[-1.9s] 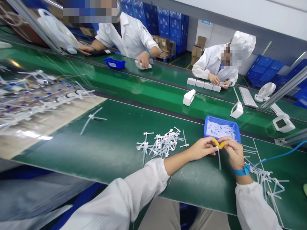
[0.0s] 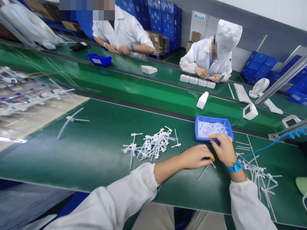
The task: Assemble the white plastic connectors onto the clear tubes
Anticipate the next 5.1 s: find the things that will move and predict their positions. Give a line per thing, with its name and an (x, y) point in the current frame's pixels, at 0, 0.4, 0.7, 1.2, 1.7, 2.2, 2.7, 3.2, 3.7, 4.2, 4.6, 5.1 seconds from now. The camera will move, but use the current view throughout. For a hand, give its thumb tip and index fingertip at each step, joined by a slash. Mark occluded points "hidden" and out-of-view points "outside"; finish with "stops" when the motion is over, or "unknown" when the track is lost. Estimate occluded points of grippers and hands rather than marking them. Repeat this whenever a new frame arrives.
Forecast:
clear tube with white connector: (206, 168) (206, 163) (207, 163) (207, 163) (207, 163) (212, 163) (209, 163) (209, 164) (211, 165) stops
left hand: (213, 164)/(213, 164) (213, 158)/(212, 158) (212, 159)/(212, 159) (212, 159)/(212, 159) (211, 159)/(211, 159) (209, 158)/(212, 157) (208, 158)/(213, 151) (207, 158)/(210, 154) (208, 159)/(210, 154) (209, 160)/(210, 154) (209, 160)/(210, 153) (209, 161)/(208, 155)
right hand: (213, 140)/(209, 140) (215, 138)/(211, 137) (214, 138)/(211, 136) (211, 139)/(209, 137) (214, 137)/(212, 134) (217, 142)/(214, 141) (211, 154)/(210, 155) (212, 154)/(209, 152) (212, 157)/(208, 155) (211, 157)/(208, 156) (212, 157)/(209, 156) (211, 158)/(212, 156)

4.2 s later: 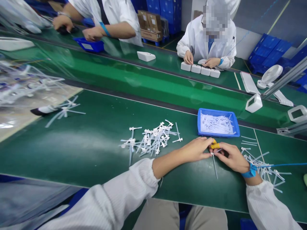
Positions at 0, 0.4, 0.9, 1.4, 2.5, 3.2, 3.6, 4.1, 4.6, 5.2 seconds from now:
clear tube with white connector: (214, 162) (214, 161) (214, 162) (214, 162) (216, 164) (215, 163) (215, 165) (211, 157) (218, 157) (218, 150)
left hand: (212, 156)/(213, 149) (212, 155)/(213, 148) (212, 156)/(211, 150) (212, 156)/(211, 149) (213, 157)/(211, 149) (214, 157)/(211, 149) (213, 156)/(213, 148) (211, 154)/(214, 152) (216, 151)/(215, 149) (220, 147)/(215, 146)
right hand: (215, 153)/(211, 151) (215, 153)/(212, 151) (215, 153)/(215, 152) (214, 154)/(214, 153) (215, 153)/(214, 159) (215, 153)/(214, 157) (214, 153)/(214, 158) (222, 147)/(219, 147) (226, 143)/(221, 140) (220, 150)/(218, 143)

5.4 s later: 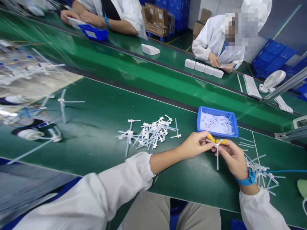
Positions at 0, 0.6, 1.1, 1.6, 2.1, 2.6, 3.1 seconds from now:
clear tube with white connector: (217, 151) (219, 150) (217, 153) (215, 145) (216, 148) stops
right hand: (218, 148)/(216, 144) (218, 145)/(216, 144) (217, 147)/(215, 151) (218, 149)/(216, 140) (217, 151)/(214, 142) (218, 149)/(215, 147) (216, 147)/(213, 148)

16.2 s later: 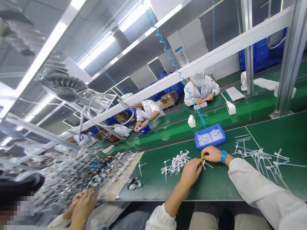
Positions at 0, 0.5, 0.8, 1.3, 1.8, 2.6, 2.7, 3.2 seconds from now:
clear tube with white connector: (207, 164) (209, 170) (210, 164) (209, 166) (213, 169) (216, 174) stops
clear tube with white connector: (204, 166) (208, 169) (211, 171) (209, 171) (207, 173) (210, 172) stops
left hand: (200, 166)/(201, 167) (200, 168)/(203, 164) (205, 169)/(204, 167) (203, 170)/(202, 170) (204, 168)/(206, 167) (213, 162)/(216, 164) (211, 162)/(215, 164) (210, 163)/(213, 166)
right hand: (206, 157)/(202, 159) (207, 157)/(203, 159) (207, 157)/(203, 159) (205, 159)/(202, 160) (204, 150)/(200, 153) (214, 140)/(214, 143) (215, 140)/(214, 143) (215, 138)/(214, 139)

